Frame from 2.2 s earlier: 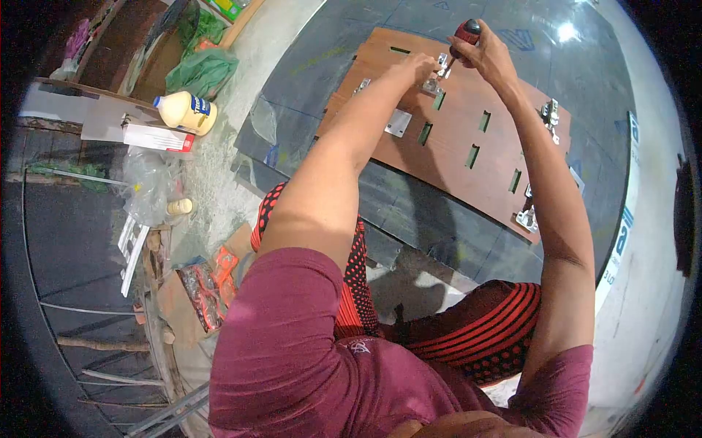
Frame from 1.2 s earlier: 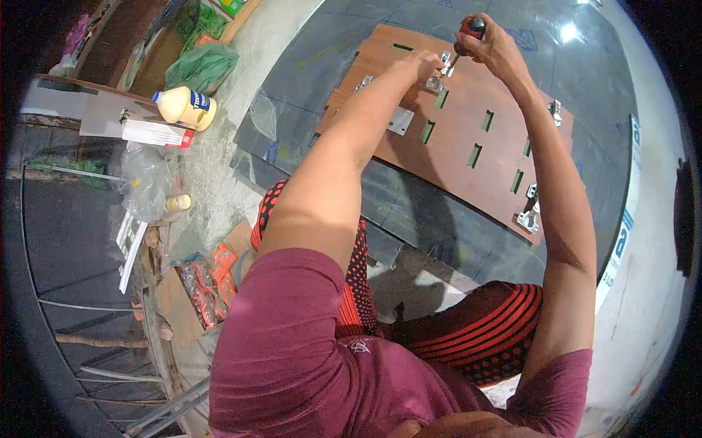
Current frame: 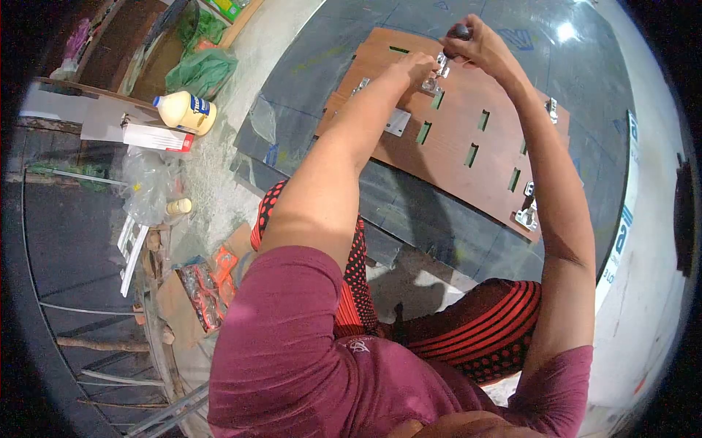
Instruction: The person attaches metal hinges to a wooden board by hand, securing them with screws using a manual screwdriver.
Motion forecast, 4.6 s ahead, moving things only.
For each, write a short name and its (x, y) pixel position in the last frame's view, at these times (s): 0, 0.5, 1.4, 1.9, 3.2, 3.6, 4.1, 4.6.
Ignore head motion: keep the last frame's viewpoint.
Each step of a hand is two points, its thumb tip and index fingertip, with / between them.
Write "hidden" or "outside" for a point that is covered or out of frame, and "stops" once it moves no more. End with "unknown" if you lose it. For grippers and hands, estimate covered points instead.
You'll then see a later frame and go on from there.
red and black screwdriver: (454, 42) (458, 41) (459, 42) (455, 40) (589, 90) (608, 112) (600, 109) (596, 103)
left hand: (433, 76)/(432, 74) (434, 75)/(433, 73) (432, 75)/(437, 72) (431, 74)/(438, 69) (469, 85)/(478, 71) (537, 138)/(548, 122) (546, 150)/(550, 126) (547, 142)/(549, 125)
right hand: (439, 37)/(455, 29) (445, 35)/(457, 28) (453, 42)/(458, 30) (449, 40)/(463, 28) (603, 76)/(607, 81) (616, 101)/(624, 103) (603, 99)/(613, 102) (595, 83)/(606, 89)

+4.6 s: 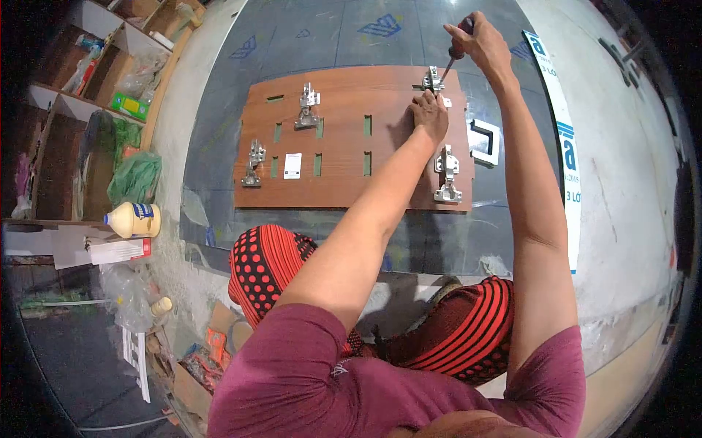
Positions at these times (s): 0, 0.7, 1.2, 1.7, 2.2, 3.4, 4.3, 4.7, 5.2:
red and black screwdriver: (458, 46) (451, 41) (454, 32) (438, 44) (440, 44) (452, 40) (464, 51) (467, 53) (468, 57)
right hand: (445, 28)/(465, 26) (450, 31)/(451, 26) (439, 23)/(456, 27) (422, 34)/(439, 35) (429, 36)/(443, 33) (442, 27)/(455, 29) (451, 37)/(467, 35) (456, 40)/(470, 36) (454, 45)/(468, 47)

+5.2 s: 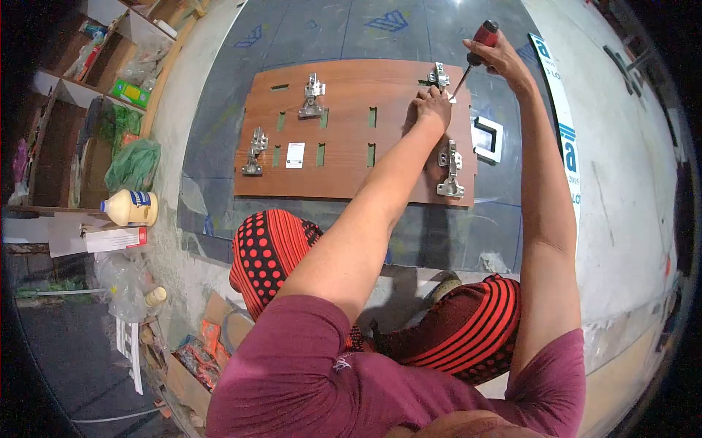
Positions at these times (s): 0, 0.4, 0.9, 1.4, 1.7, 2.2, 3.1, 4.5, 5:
red and black screwdriver: (477, 54) (501, 60) (483, 135) (483, 140) (472, 124) (478, 123) (459, 126) (471, 131) (476, 148)
left hand: (444, 111)/(440, 91) (445, 110)/(445, 86) (446, 157)/(452, 142) (435, 157)/(451, 151) (431, 151)/(448, 151) (441, 148)/(453, 149) (432, 146)/(448, 152) (435, 149)/(453, 151) (441, 154)/(452, 154)
right hand: (464, 41)/(477, 45) (496, 49)/(504, 54) (473, 132)/(488, 134) (476, 135)/(489, 129) (469, 126)/(477, 105) (473, 122)/(482, 114) (456, 133)/(459, 111) (467, 129)/(473, 116) (467, 137)/(478, 129)

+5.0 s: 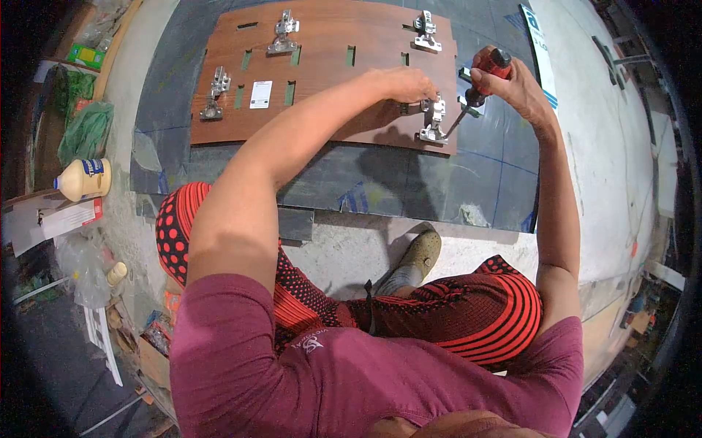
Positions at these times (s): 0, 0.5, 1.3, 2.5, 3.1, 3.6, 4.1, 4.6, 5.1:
red and black screwdriver: (479, 90) (496, 90) (471, 79) (483, 75) (466, 64) (471, 65) (474, 68) (469, 65) (465, 67)
right hand: (474, 76)/(479, 72) (498, 93)/(496, 67) (473, 69)/(469, 59) (490, 78)/(483, 62) (465, 65)/(458, 64) (467, 64)/(463, 51) (473, 60)/(464, 44) (471, 54)/(465, 54) (469, 57)/(459, 50)

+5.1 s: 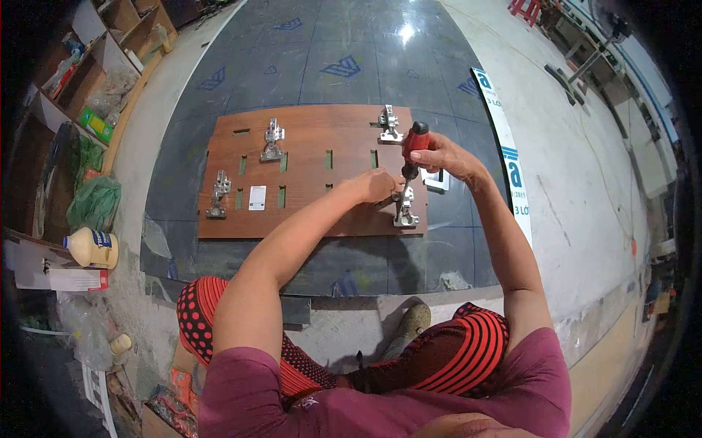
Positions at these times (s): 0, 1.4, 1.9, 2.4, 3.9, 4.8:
red and black screwdriver: (412, 161) (409, 161) (408, 157) (408, 157) (441, 137) (417, 149)
left hand: (392, 188)/(398, 193) (387, 189)/(393, 192) (388, 189)/(393, 190) (389, 188)/(394, 190) (390, 194)/(402, 192) (405, 235)/(415, 218)
right hand: (411, 155)/(408, 145) (404, 158)/(404, 144) (403, 150)/(404, 138) (405, 148)/(407, 139) (434, 123)/(441, 118) (408, 140)/(416, 133)

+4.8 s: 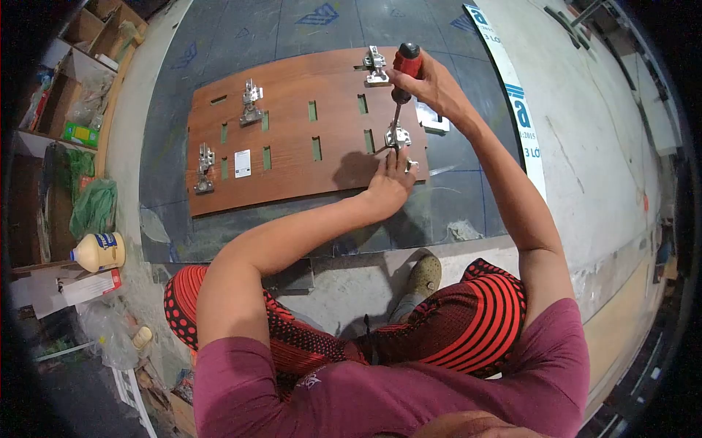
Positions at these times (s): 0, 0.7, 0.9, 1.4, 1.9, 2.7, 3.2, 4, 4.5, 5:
red and black screwdriver: (403, 85) (402, 86) (407, 90) (423, 87) (422, 85) (422, 84) (441, 37) (420, 28) (418, 28) (411, 26)
left hand: (403, 184)/(413, 164) (404, 181)/(412, 163) (405, 181)/(411, 163) (406, 182)/(411, 162) (406, 178)/(409, 164) (407, 178)/(409, 163) (382, 103)/(375, 86) (394, 92)/(380, 70) stops
right hand: (389, 75)/(400, 68) (394, 90)/(397, 66) (406, 100)/(396, 75) (415, 92)/(417, 74) (418, 92)/(415, 70) (416, 87)/(421, 63) (435, 29)/(448, 26) (413, 22)/(421, 19) (406, 24)/(408, 21) (397, 28)/(402, 19)

